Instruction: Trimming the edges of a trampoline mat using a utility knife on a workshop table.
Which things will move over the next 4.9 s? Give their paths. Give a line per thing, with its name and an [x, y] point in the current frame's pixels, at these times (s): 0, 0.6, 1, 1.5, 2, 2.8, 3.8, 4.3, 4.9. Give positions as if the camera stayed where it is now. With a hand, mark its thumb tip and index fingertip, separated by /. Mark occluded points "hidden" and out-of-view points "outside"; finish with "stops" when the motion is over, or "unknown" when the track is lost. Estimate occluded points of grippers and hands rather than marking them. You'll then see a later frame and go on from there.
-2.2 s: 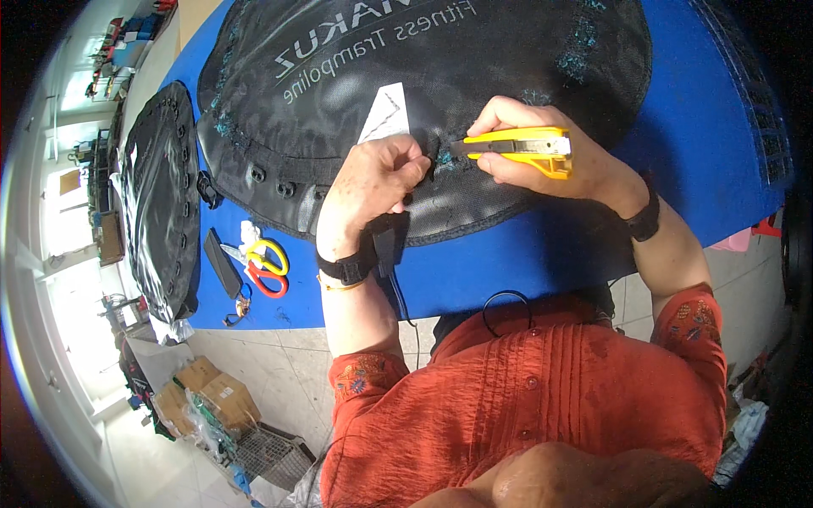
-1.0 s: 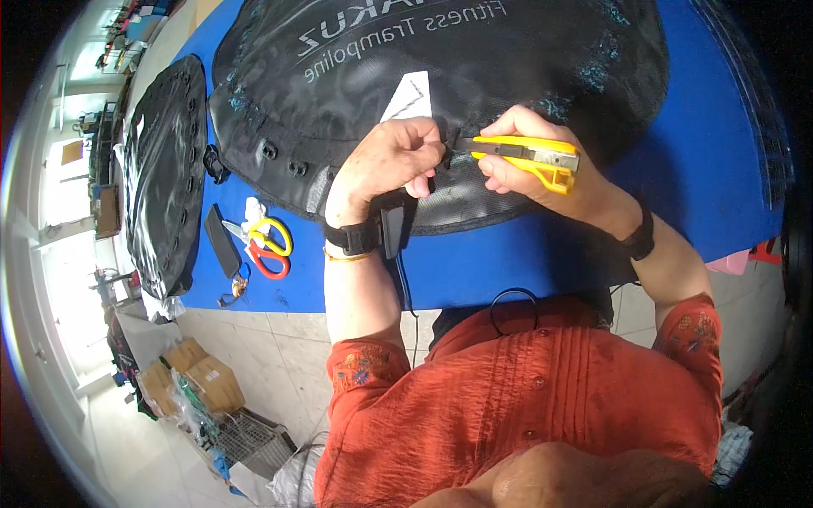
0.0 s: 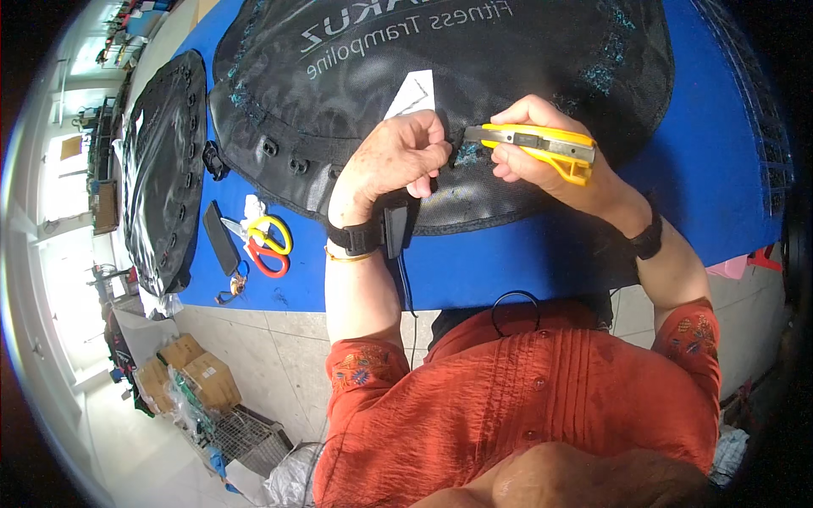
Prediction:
yellow utility knife: [539, 145] [537, 148] [533, 146] [531, 143] [528, 162] [518, 211] [535, 167] [527, 170] [512, 198]
right hand: [502, 157]/[502, 136] [501, 164]/[500, 137] [503, 159]/[495, 132] [502, 153]/[494, 128] [491, 171]/[497, 143] [486, 212]/[490, 180] [498, 178]/[505, 153] [491, 181]/[496, 156] [480, 196]/[492, 173]

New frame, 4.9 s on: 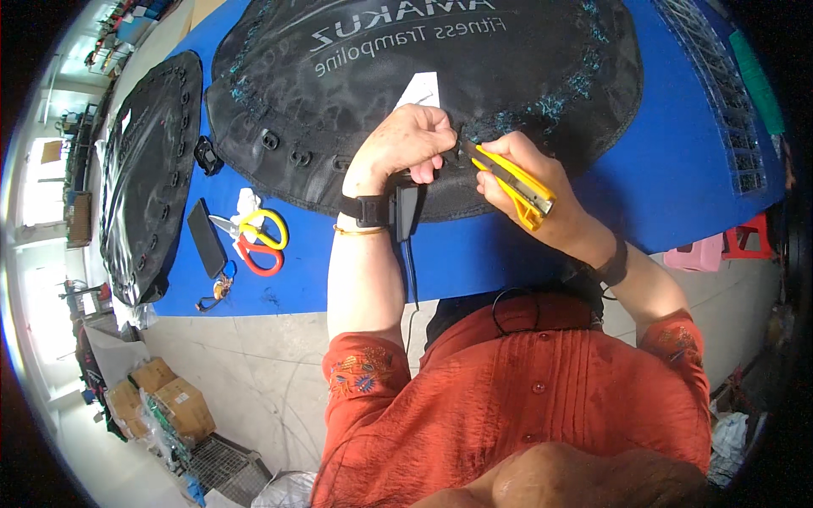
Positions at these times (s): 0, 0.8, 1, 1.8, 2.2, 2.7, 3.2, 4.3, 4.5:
yellow utility knife: [513, 182] [509, 209] [504, 210] [527, 200] [528, 188] [518, 173] [517, 172] [516, 198] [513, 201]
right hand: [483, 181]/[494, 159] [483, 207]/[489, 177] [480, 214]/[485, 180] [493, 203]/[501, 171] [493, 186]/[502, 155] [488, 172]/[493, 139] [489, 172]/[490, 144] [488, 197]/[495, 169] [486, 200]/[491, 170]

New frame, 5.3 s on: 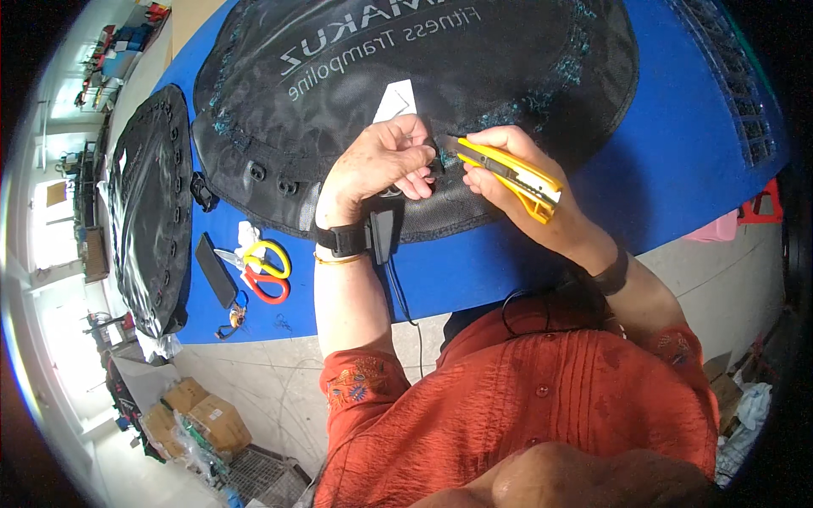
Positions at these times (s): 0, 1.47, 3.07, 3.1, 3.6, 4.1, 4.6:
yellow utility knife: [509, 174] [508, 203] [510, 170] [509, 168] [501, 174] [506, 191] [537, 200]
right hand: [479, 178]/[477, 151] [481, 205]/[478, 179] [478, 176]/[476, 149] [478, 174]/[476, 147] [474, 180]/[470, 151] [478, 198]/[479, 174] [506, 209]/[500, 184]

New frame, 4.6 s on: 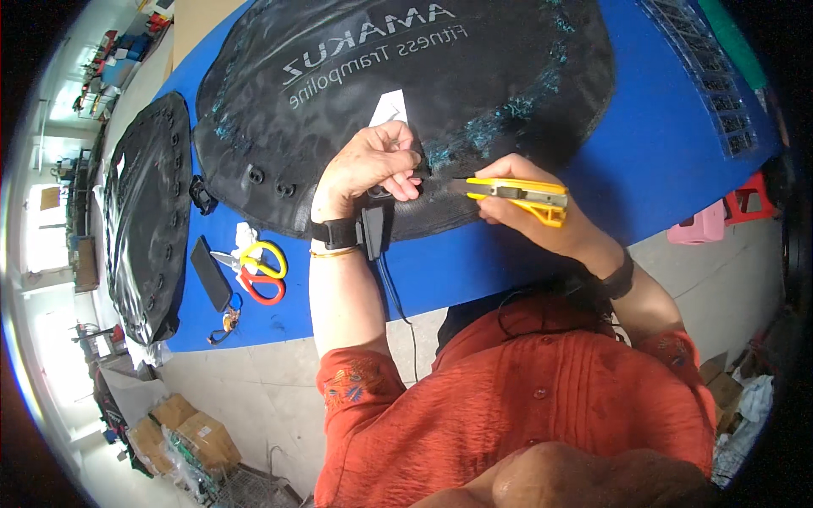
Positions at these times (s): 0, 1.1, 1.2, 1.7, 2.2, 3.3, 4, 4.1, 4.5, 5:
yellow utility knife: [518, 196] [596, 168] [596, 169] [595, 169] [581, 171] [573, 174] [584, 180] stops
left hand: [418, 160]/[410, 155] [413, 153]/[406, 147] [414, 153]/[408, 147] [416, 150]/[408, 145] [399, 154]/[394, 149] [437, 142]/[430, 146] [456, 183]/[445, 184] [457, 184]/[447, 186] [478, 163]/[454, 166] [460, 153]/[450, 150]
right hand: [490, 205]/[484, 183] [580, 164]/[572, 147] [580, 166]/[573, 148] [577, 167]/[571, 148] [563, 172]/[555, 150] [556, 170]/[559, 151] [566, 178]/[563, 153] [567, 178]/[563, 153] [569, 174]/[564, 151] [566, 183]/[564, 153]

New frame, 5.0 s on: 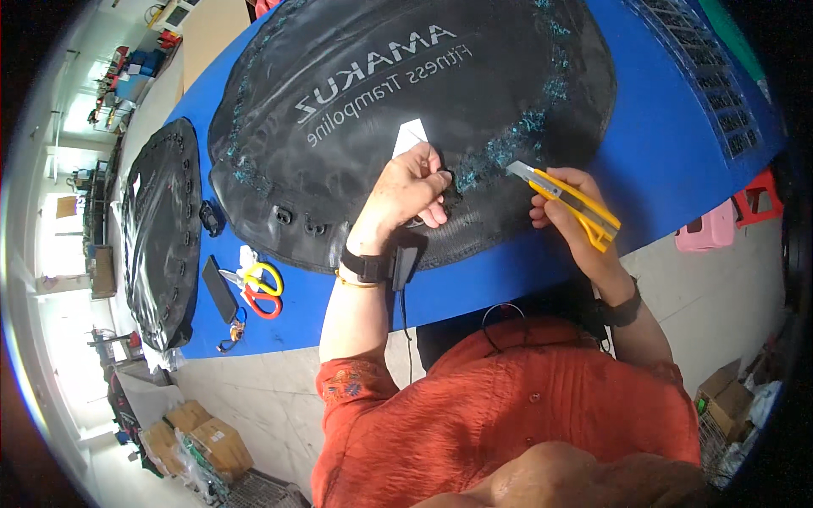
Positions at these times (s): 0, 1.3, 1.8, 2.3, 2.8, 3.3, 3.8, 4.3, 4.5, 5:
yellow utility knife: [570, 202] [510, 198] [510, 199] [512, 207] [517, 218] [521, 228] [523, 229] [522, 228] [526, 228] [516, 198]
left hand: [449, 176]/[438, 174] [445, 184]/[438, 183] [445, 183]/[438, 181] [446, 183]/[438, 181] [445, 181]/[438, 179] [447, 179]/[437, 178] [452, 188]/[432, 194] [443, 182]/[431, 179] stops
right hand: [552, 205]/[552, 173] [487, 207]/[488, 175] [489, 209]/[486, 178] [492, 217]/[488, 188] [496, 225]/[494, 198] [502, 236]/[497, 209] [500, 239]/[499, 209] [500, 239]/[499, 207] [501, 237]/[501, 203] [495, 205]/[494, 175]

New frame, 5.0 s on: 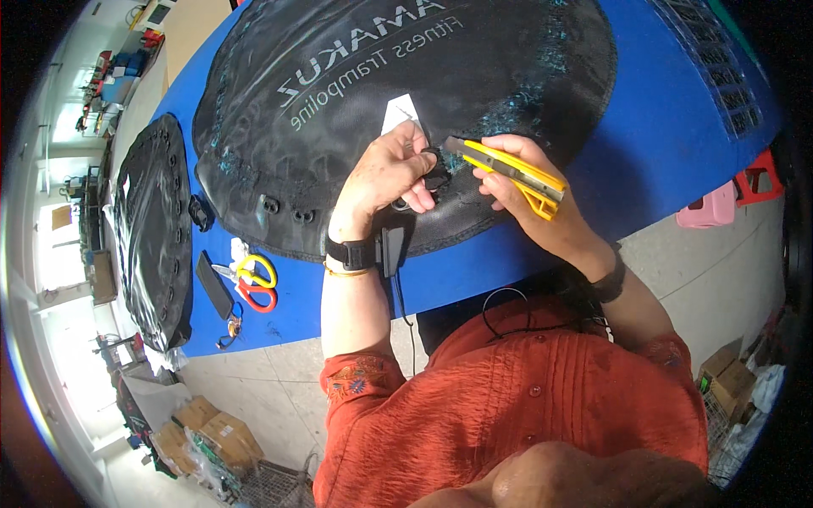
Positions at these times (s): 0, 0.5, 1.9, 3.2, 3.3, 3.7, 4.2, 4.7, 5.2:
yellow utility knife: [514, 173] [503, 173] [517, 205] [501, 172] [500, 172] [501, 172] [499, 171] [501, 181] [513, 206]
right hand: [492, 181]/[489, 150] [484, 183]/[479, 147] [495, 211]/[493, 183] [482, 182]/[475, 148] [481, 182]/[474, 148] [480, 183]/[472, 150] [480, 183]/[472, 145] [482, 192]/[476, 159] [494, 214]/[490, 183]

